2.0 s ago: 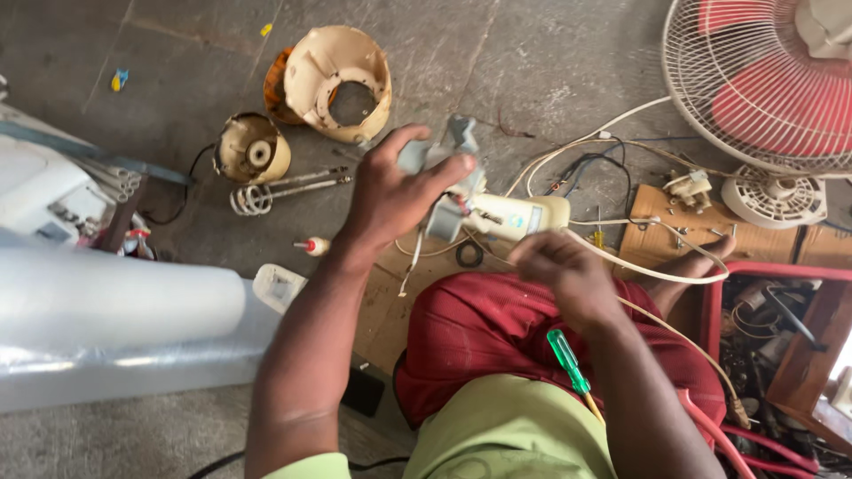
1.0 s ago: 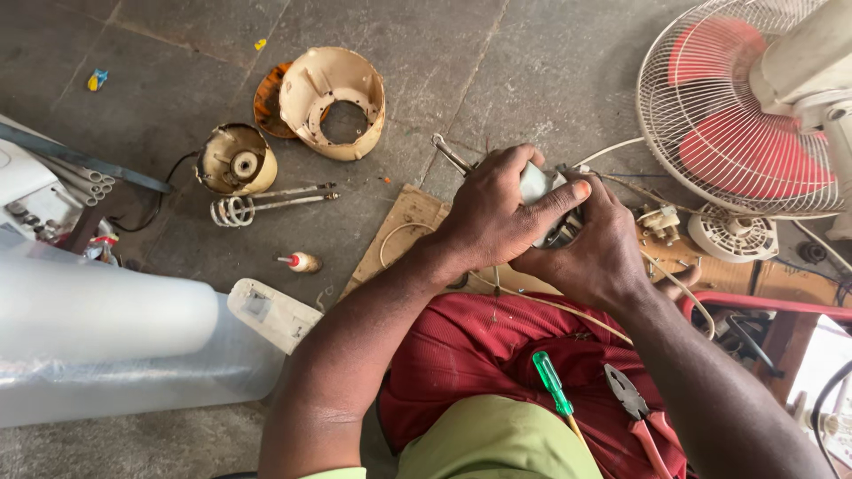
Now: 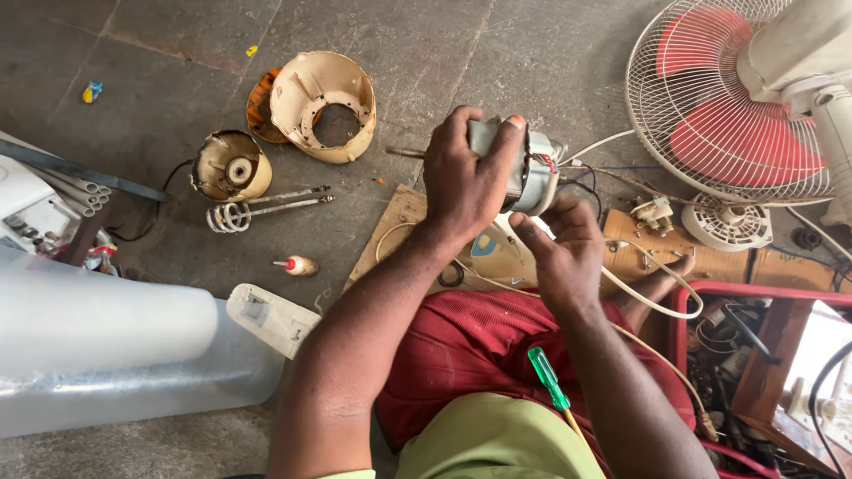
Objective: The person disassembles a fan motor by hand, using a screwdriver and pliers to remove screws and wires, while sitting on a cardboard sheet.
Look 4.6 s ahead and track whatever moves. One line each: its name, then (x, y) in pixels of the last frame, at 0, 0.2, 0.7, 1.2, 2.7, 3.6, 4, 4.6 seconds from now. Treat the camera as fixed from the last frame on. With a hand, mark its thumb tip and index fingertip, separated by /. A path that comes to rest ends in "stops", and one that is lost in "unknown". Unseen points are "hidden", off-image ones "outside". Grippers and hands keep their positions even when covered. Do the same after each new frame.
cream fan stand with motor assembly: (506, 226) (504, 221) (503, 235) (497, 242) (537, 235) (497, 247) (498, 230) (492, 246)
round grey motor end cover: (538, 173) (528, 159) (522, 186) (514, 190) (555, 161) (515, 205) (513, 203) (493, 210)
motor stator with copper windings: (516, 166) (507, 155) (501, 174) (491, 185) (531, 147) (493, 183) (491, 177) (473, 184)
left hand: (515, 123)/(482, 116) (500, 116)/(469, 114) (506, 142)/(484, 129) (497, 147)/(472, 131) (559, 199)/(512, 104) (467, 232)/(489, 132) (460, 230)/(490, 130) (456, 229)/(490, 134)
right hand: (518, 222)/(544, 198) (515, 242)/(523, 213) (552, 201)/(545, 145) (576, 207)/(573, 177) (475, 305)/(487, 224) (483, 246)/(526, 148) (476, 245)/(526, 162) (463, 239)/(518, 170)

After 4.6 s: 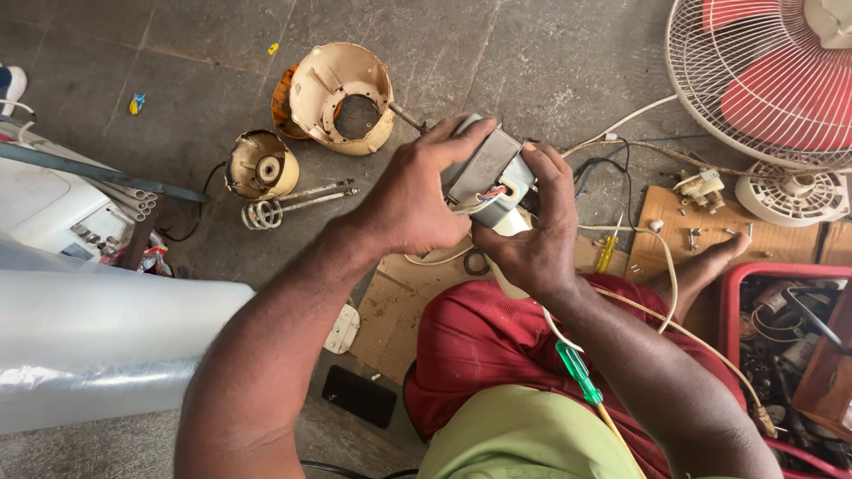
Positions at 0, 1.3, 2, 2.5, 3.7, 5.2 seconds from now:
cream fan stand with motor assembly: (506, 226) (514, 232) (525, 243) (540, 198) (505, 191) (520, 191)
round grey motor end cover: (506, 190) (526, 175) (532, 178) (528, 129) (492, 131) (492, 116)
motor stator with copper windings: (483, 165) (504, 149) (500, 177) (493, 131) (461, 125) (454, 110)
yellow-handled screwdriver: (608, 247) (608, 247) (608, 247) (608, 247) (555, 199) (513, 216)
left hand: (468, 211)/(495, 113) (499, 207)/(494, 178) (495, 221)/(505, 111) (499, 171)/(496, 84) (495, 179)/(451, 81) (488, 154)/(435, 83)
right hand: (479, 221)/(529, 147) (499, 222)/(538, 132) (520, 232)/(518, 132) (694, 262)/(695, 247) (555, 196)/(551, 193) (516, 227)/(508, 201)

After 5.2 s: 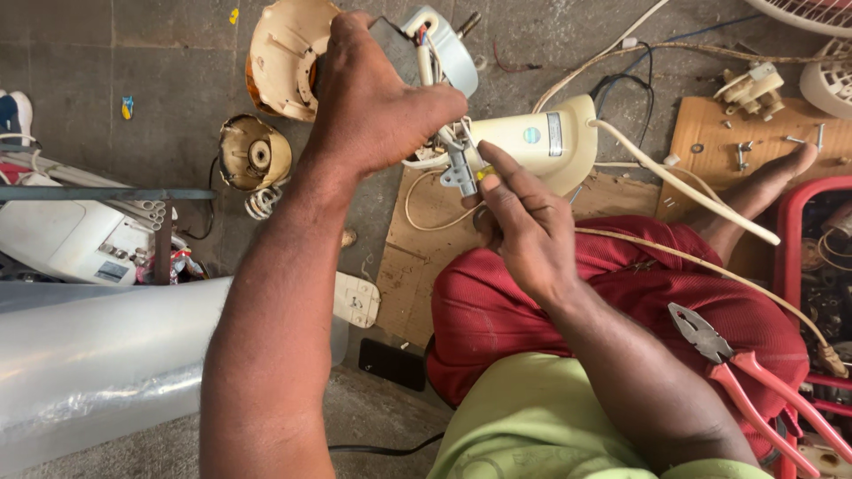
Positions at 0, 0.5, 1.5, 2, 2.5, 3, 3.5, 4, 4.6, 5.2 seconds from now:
cream fan stand with motor assembly: (495, 140) (493, 142) (486, 144) (490, 146) (484, 149) (504, 142) (510, 140) (532, 133) (547, 138) (551, 140)
round grey motor end cover: (446, 53) (443, 63) (441, 85) (445, 88) (435, 89) (472, 72) (477, 70) (492, 57) (505, 63) (506, 61)
motor stator with copper windings: (399, 56) (395, 65) (395, 90) (400, 93) (395, 92) (430, 59) (431, 53) (446, 44) (456, 45) (457, 41)
yellow-handled screwdriver: (485, 176) (483, 173) (489, 177) (490, 179) (493, 199) (511, 185) (501, 181) (522, 161) stops
left hand: (448, 103)/(372, 24) (436, 117)/(364, 24) (430, 134)/(372, 42) (438, 143)/(383, 44) (408, 99)/(379, 43) (433, 76)/(428, 63) (443, 67)/(433, 65) (458, 59)/(447, 56) (470, 68)/(459, 62) (472, 66)/(463, 57)
right hand: (495, 184)/(486, 152) (490, 179)/(475, 153) (508, 177)/(488, 181) (507, 182)/(487, 177) (505, 214)/(490, 199) (523, 196)/(508, 161) (512, 189)/(501, 155) (529, 167)/(516, 132) (530, 171)/(518, 135) (533, 178)/(524, 140)

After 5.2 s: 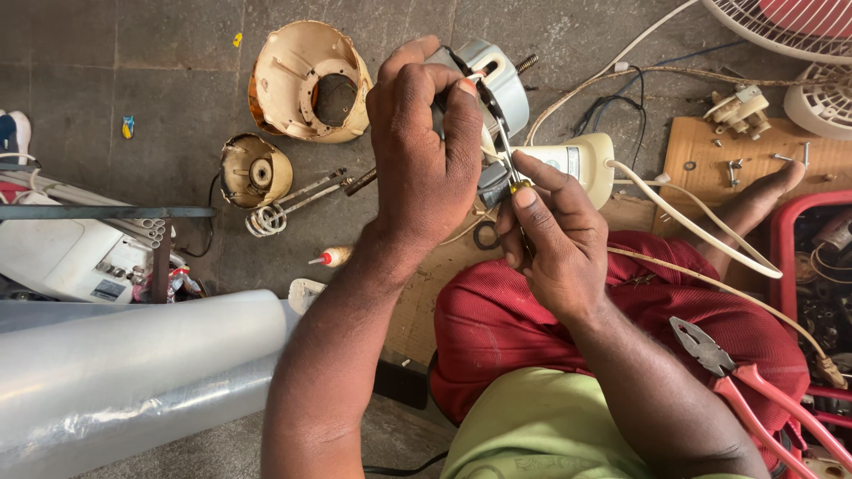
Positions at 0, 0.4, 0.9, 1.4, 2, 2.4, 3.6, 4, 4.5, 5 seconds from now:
cream fan stand with motor assembly: (543, 160) (532, 161) (511, 181) (498, 213) (498, 221) (499, 221) (504, 228) stops
round grey motor end cover: (498, 87) (501, 78) (489, 133) (516, 159) (531, 167) (526, 165) (531, 176) (535, 172) (539, 171) (547, 170)
motor stator with copper windings: (450, 69) (454, 65) (448, 115) (470, 140) (477, 144) (477, 141) (488, 171) (476, 172) stops
yellow-handled screwdriver: (518, 185) (503, 182) (648, 157) (564, 152) (578, 151) (578, 152) (575, 164) (587, 159) (592, 160) (603, 168)
left hand: (465, 92)/(456, 83) (466, 92)/(456, 86) (455, 143)/(444, 143) (486, 169)/(462, 167) (489, 174)/(472, 168) (483, 174)/(467, 168) (488, 213)/(477, 117) (450, 208)/(462, 112) (455, 203)/(467, 109) (462, 208)/(468, 109)
right hand: (528, 196)/(519, 160) (505, 196)/(511, 155) (579, 196)/(604, 136) (501, 224)/(503, 113) (523, 222)/(512, 120) (520, 221)/(512, 122) (524, 230)/(513, 131) (528, 222)/(518, 119) (535, 222)/(527, 114) (533, 221)/(539, 114)

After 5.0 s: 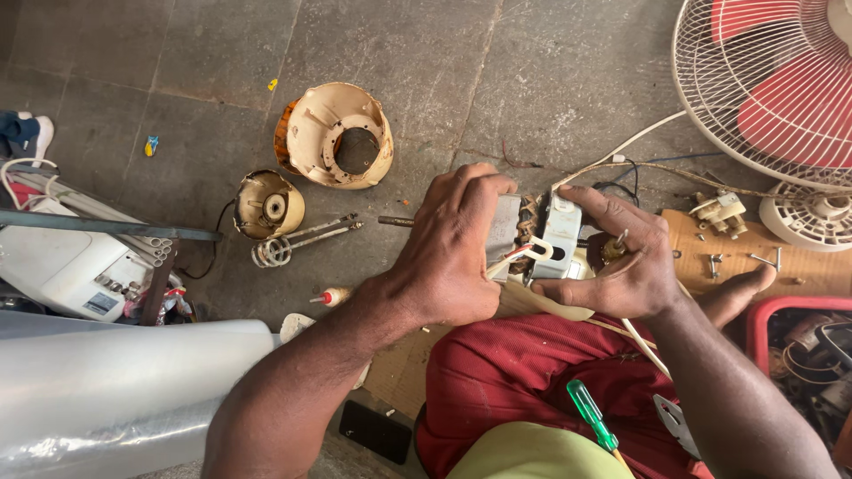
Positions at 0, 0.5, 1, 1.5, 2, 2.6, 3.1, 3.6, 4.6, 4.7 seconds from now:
cream fan stand with motor assembly: (519, 290) (475, 248) (471, 247) (479, 250) (489, 266) (511, 271) (535, 243) (540, 242) (522, 292) (524, 298)
round grey motor end cover: (562, 239) (717, 240) (692, 252) (659, 244) stops
motor stator with copper windings: (506, 233) (407, 201) (399, 206) (417, 216) (458, 212) (486, 221) (486, 213) (486, 213) (516, 250) (518, 255)
yellow-handled screwdriver: (615, 247) (786, 256) (731, 251) (735, 215) (555, 231) (655, 181) (777, 236) (731, 254) hidden hidden
left hand: (484, 265)/(505, 181) (414, 229)/(402, 160) (405, 240)/(393, 168) (415, 241)/(412, 173) (449, 246)/(453, 172) (478, 254)/(480, 181) (483, 239)/(488, 173) (485, 231)/(490, 172) (525, 308)/(526, 218) (539, 361)/(532, 210)
right hand: (545, 285)/(561, 191) (744, 281)/(748, 221) (677, 251)/(728, 273) (677, 217)/(688, 215) (485, 234)/(487, 217) (575, 186)/(566, 162) (742, 249)/(743, 241) (721, 261)/(742, 248) (523, 245)/(509, 214) (528, 244)/(514, 212)

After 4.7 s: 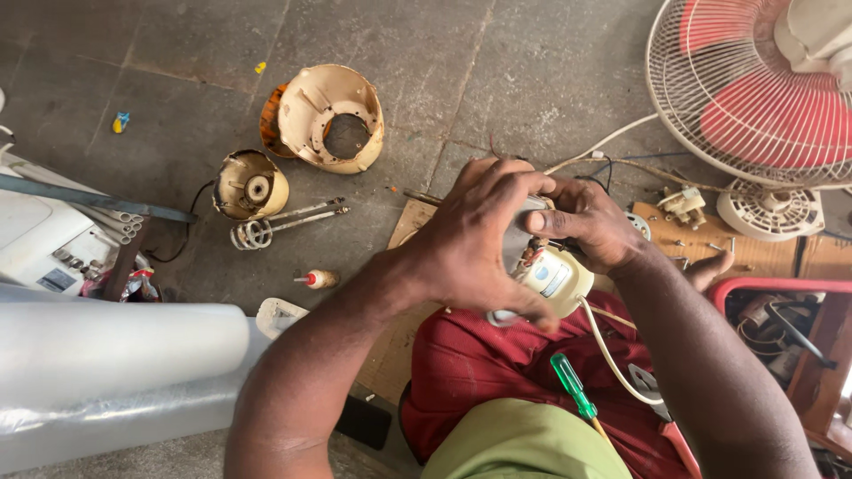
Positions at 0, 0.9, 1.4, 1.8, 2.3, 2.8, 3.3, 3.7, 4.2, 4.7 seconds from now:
cream fan stand with motor assembly: (535, 269) (512, 282) (513, 267) (517, 263) (511, 259) (492, 250) (481, 260) (514, 229) (519, 237) (527, 228)
motor stator with copper windings: (524, 232) (546, 227) (580, 239) (588, 262) (572, 286) (563, 289) (553, 301) (566, 307) (570, 309) (576, 300)
left hand: (547, 329)/(547, 184) (522, 218)/(508, 157) (532, 204)/(500, 150) (522, 175)/(476, 135) (481, 177)/(473, 167) (441, 153)/(403, 167) (385, 199)/(390, 207) (407, 225)/(424, 197) (440, 216)/(456, 203) (429, 219)/(445, 211)
right hand: (533, 222)/(514, 195) (569, 218)/(537, 193) (617, 247)/(588, 215) (620, 294)/(601, 232) (601, 321)/(596, 250) (580, 323)/(576, 264) (573, 339)/(567, 272) (586, 342)/(574, 277) (594, 344)/(583, 287) (589, 331)/(583, 288)

